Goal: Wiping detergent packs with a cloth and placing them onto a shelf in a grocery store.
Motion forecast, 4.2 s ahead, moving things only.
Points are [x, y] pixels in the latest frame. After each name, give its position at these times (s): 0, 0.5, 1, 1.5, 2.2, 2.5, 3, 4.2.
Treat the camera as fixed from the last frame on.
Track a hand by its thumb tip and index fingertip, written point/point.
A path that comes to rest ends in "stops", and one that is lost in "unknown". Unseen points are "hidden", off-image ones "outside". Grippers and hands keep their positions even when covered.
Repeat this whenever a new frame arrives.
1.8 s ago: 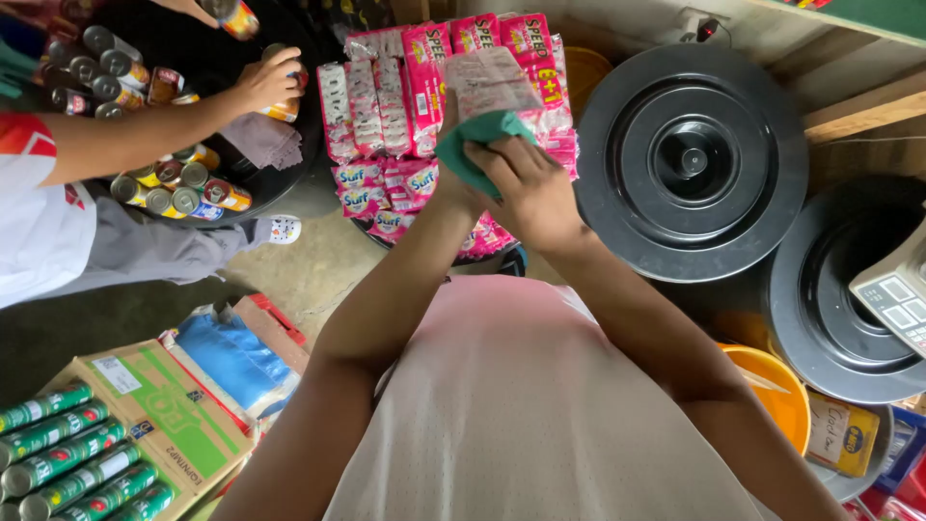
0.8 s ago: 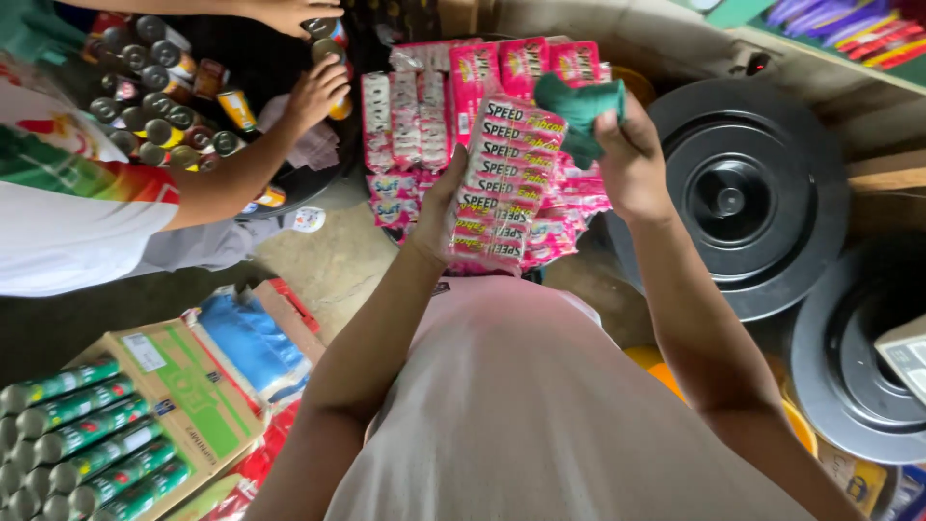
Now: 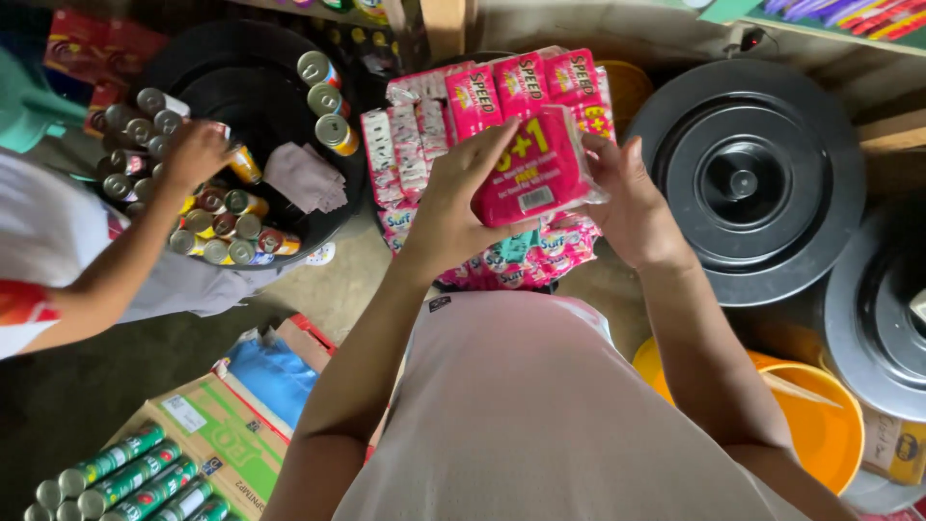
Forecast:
pink Speed detergent pack: [532, 166] [563, 211] [612, 196] [562, 120] outside hidden hidden hidden
left hand: [541, 228]/[516, 118] [557, 283]/[581, 160] [583, 251]/[588, 149] [558, 150]/[546, 111] outside unknown
right hand: [645, 139]/[574, 137] [586, 206]/[593, 154] [608, 244]/[607, 139] [570, 261]/[626, 164] outside unknown

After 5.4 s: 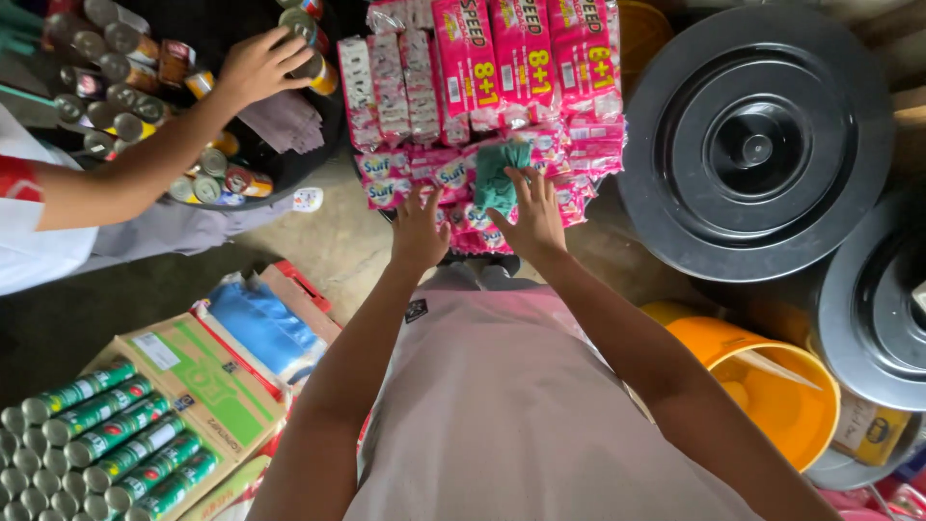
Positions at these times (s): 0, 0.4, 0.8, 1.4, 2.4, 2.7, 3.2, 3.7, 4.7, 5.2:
green cloth: [499, 174] [499, 174] [463, 162] [508, 149] [463, 233] [393, 194] [356, 192] [342, 198] [445, 72] [449, 85]
pink Speed detergent pack: [467, 55] [467, 55] [428, 44] [375, 56] [310, 171] [410, 123] [368, 116] [383, 115] [365, 127] [328, 137]
left hand: [446, 226]/[436, 187] [418, 206]/[409, 186] [463, 75]/[406, 71] [393, 89]/[384, 84] [323, 129]/[420, 121] [403, 116]/[452, 112] [372, 90]/[437, 112] [387, 96]/[449, 129] [374, 82]/[434, 100] [356, 100]/[430, 121]
right hand: [491, 212]/[510, 165] [510, 213]/[532, 179] [444, 193]/[467, 146] [533, 162]/[524, 151] [511, 228]/[530, 201] [407, 154]/[411, 126] [378, 161]/[373, 138] [357, 182]/[355, 154] [461, 33]/[466, 20] [467, 41]/[473, 25]

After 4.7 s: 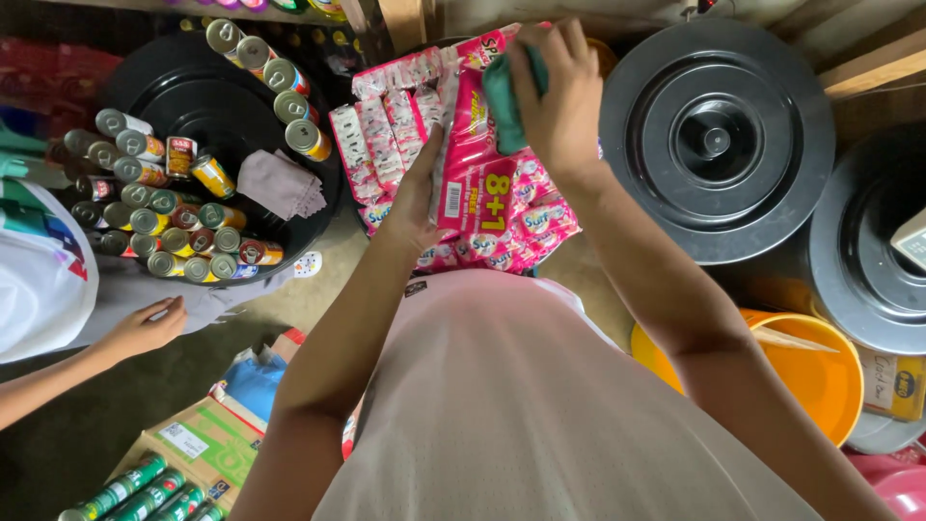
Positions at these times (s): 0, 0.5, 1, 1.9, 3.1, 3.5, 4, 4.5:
green cloth: [511, 98] [523, 108] [504, 162] [484, 180] [443, 202] [487, 123] [506, 116] [511, 160]
pink Speed detergent pack: [480, 156] [468, 170] [464, 188] [464, 163] [465, 161] [472, 170] [468, 173] [468, 163]
left hand: [433, 127]/[483, 129] [426, 145]/[488, 147] [438, 165]/[470, 160] [432, 138]/[464, 128] [392, 138]/[463, 135] [429, 144]/[478, 136] [430, 145]/[478, 131] [427, 144]/[473, 129]
right hand: [508, 65]/[513, 53] [520, 69]/[526, 55] [504, 127]/[507, 115] [479, 153]/[485, 142] [444, 191]/[438, 171] [481, 89]/[483, 76] [494, 87]/[497, 70] [510, 128]/[512, 114]

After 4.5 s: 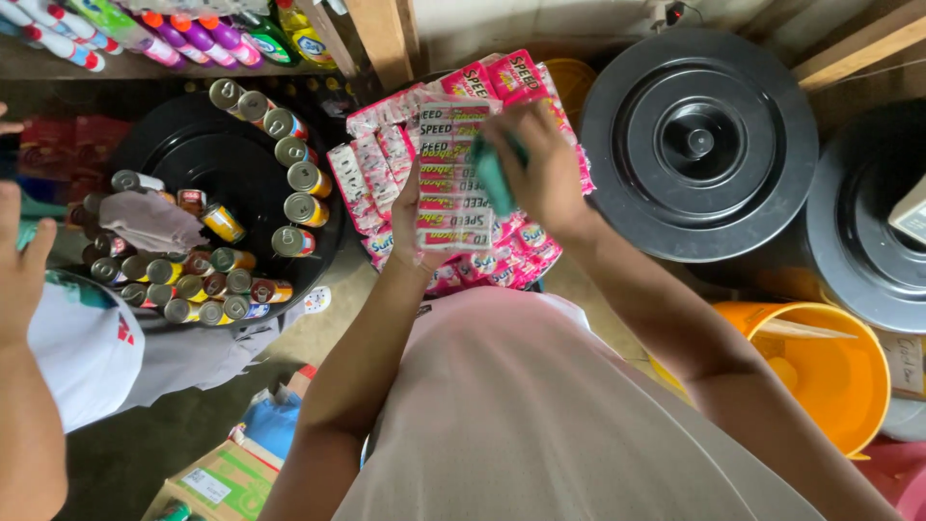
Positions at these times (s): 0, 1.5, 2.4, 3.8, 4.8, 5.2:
green cloth: [496, 171] [517, 118] [522, 135] [513, 183] [580, 243] [564, 254]
pink Speed detergent pack: [456, 177] [457, 151] [468, 154] [456, 247] [483, 182] [501, 153]
left hand: [415, 161]/[458, 143] [427, 138]/[471, 123] [435, 146]/[463, 134] [435, 220]/[477, 197] [486, 208]/[519, 183] [460, 177]/[397, 121]
right hand: [493, 140]/[493, 127] [521, 73]/[524, 67] [525, 100]/[530, 90] [477, 160]/[483, 148] [554, 176]/[527, 194] [556, 199]/[524, 171]

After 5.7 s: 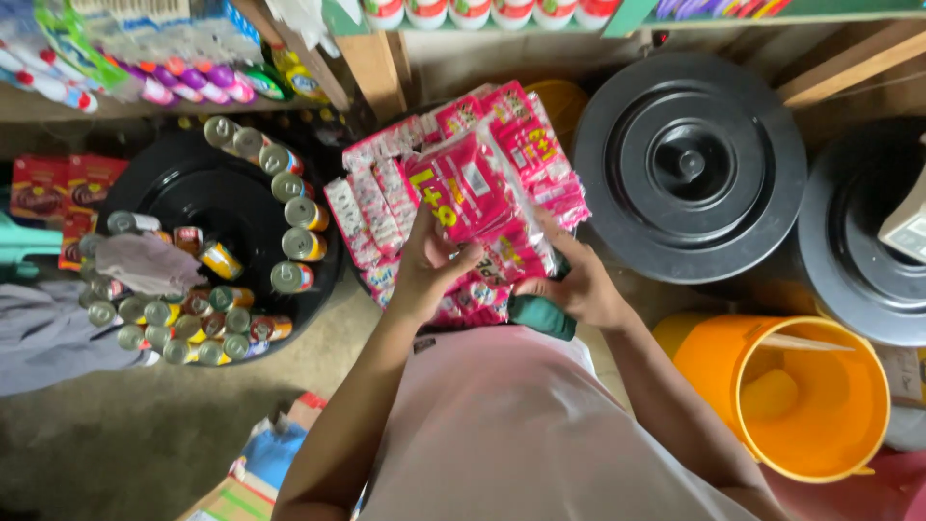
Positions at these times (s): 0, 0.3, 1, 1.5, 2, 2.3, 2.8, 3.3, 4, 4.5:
green cloth: [543, 307] [560, 268] outside hidden hidden hidden outside [487, 162] [494, 209] [496, 216]
pink Speed detergent pack: [480, 205] [512, 163] hidden hidden hidden hidden hidden hidden hidden hidden
left hand: [480, 249]/[457, 187] [499, 220]/[464, 112] unknown
right hand: [520, 288]/[530, 207] [550, 252]/[576, 169] unknown

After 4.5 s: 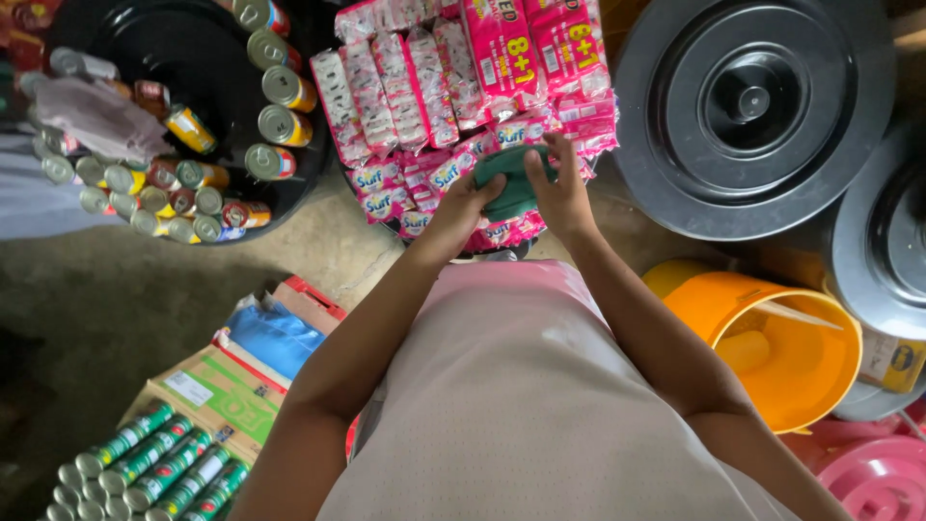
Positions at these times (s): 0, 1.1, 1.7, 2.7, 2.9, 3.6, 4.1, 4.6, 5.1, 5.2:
green cloth: [511, 181] [683, 199] [551, 187] [350, 180] [384, 162] [422, 119] [435, 102] [449, 101] [440, 110] [388, 255]
pink Speed detergent pack: [503, 51] [505, 29] [468, 184] [375, 161] [397, 165] [428, 179] [425, 166] [426, 169] [385, 173] [394, 142]
left hand: [501, 178]/[508, 176] [505, 32]/[482, 29] [429, 188]/[480, 149] [352, 131]/[399, 136] [361, 128]/[403, 134] [400, 134]/[433, 142] [384, 127]/[443, 130] [385, 141]/[432, 133] [360, 128]/[421, 113] [362, 120]/[418, 105]
right hand: [527, 156]/[543, 134] [685, 158]/[650, 181] [619, 107]/[562, 106] [337, 143]/[332, 119] [375, 128]/[363, 118] [397, 86]/[409, 61] [411, 62]/[430, 33] [424, 57]/[443, 31] [427, 64]/[439, 43] [381, 214]/[384, 181]

